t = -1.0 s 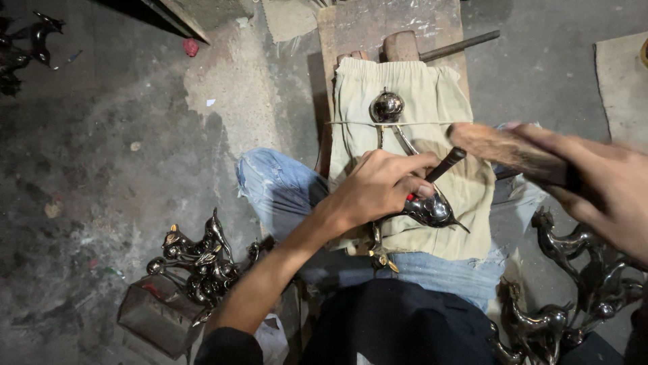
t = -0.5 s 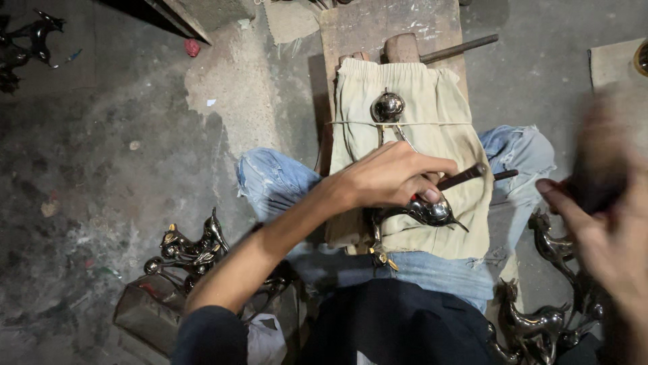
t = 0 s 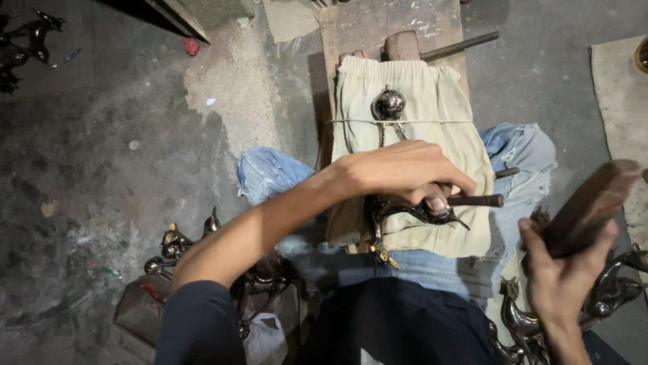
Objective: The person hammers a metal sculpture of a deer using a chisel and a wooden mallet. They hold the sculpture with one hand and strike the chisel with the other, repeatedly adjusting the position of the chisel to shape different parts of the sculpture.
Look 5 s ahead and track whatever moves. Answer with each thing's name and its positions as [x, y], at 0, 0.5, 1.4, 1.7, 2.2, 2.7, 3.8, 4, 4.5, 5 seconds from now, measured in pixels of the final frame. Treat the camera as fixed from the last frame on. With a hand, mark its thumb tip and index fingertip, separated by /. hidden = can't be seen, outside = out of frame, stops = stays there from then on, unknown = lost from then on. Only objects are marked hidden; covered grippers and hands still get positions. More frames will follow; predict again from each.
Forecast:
metal chisel with red tip: [468, 201] [465, 209] [397, 178] [399, 177] [404, 176] [408, 174] [455, 185] [451, 184] [429, 177] [407, 193]
wooden block mallet: [589, 210] [527, 237] [549, 140] [440, 170] [396, 179] [532, 151] [590, 178] [561, 179] [574, 155] [560, 147]
left hand: [437, 196]/[470, 192] [452, 206]/[463, 207] [405, 191]/[403, 179] [396, 194]/[398, 184] [399, 199]/[404, 191] [419, 193]/[423, 174] [435, 197]/[460, 175] [433, 193]/[455, 176] [416, 183]/[433, 175] [411, 203]/[411, 191]
right hand: [523, 231]/[577, 198] [511, 243]/[553, 218] [526, 168]/[566, 120] [502, 179]/[467, 132] [482, 166]/[402, 140] [534, 196]/[553, 122] [539, 214]/[549, 181] [545, 209]/[570, 165] [553, 192]/[566, 142] [538, 188]/[511, 115]

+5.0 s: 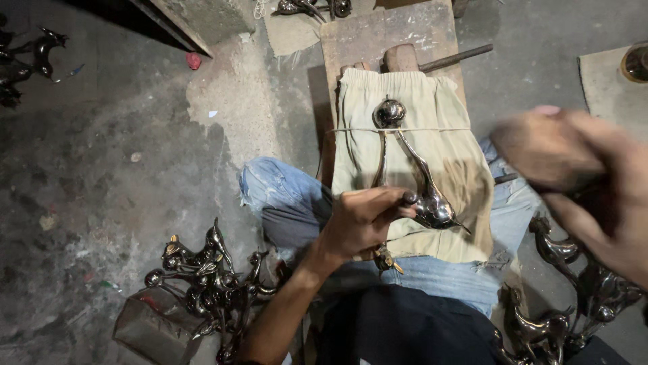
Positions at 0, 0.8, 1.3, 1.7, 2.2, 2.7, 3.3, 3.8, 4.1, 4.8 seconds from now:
metal chisel with red tip: [406, 201] [408, 184] [414, 184] [424, 187] [447, 198] [454, 200] [375, 154] [323, 194] [346, 195] [336, 194]
wooden block mallet: [552, 154] [567, 100] [511, 124] [562, 121] [515, 190] [545, 200] [598, 197] [512, 179] [541, 168] [581, 201]
left hand: [410, 211]/[409, 199] [409, 189]/[409, 190] [406, 199]/[414, 189] [406, 194]/[424, 183] [409, 198]/[446, 192] [430, 208]/[455, 192] [382, 167]/[386, 154] [335, 201]/[332, 193] [363, 207]/[362, 198] [353, 203]/[351, 197]
right hand: [533, 194]/[503, 124] [543, 156]/[559, 80] [529, 167]/[492, 106] [551, 174]/[531, 110] [542, 217]/[538, 164] [530, 227]/[545, 189] [539, 211]/[583, 201] [503, 209]/[539, 176] [521, 199]/[553, 182] [558, 187]/[565, 181]

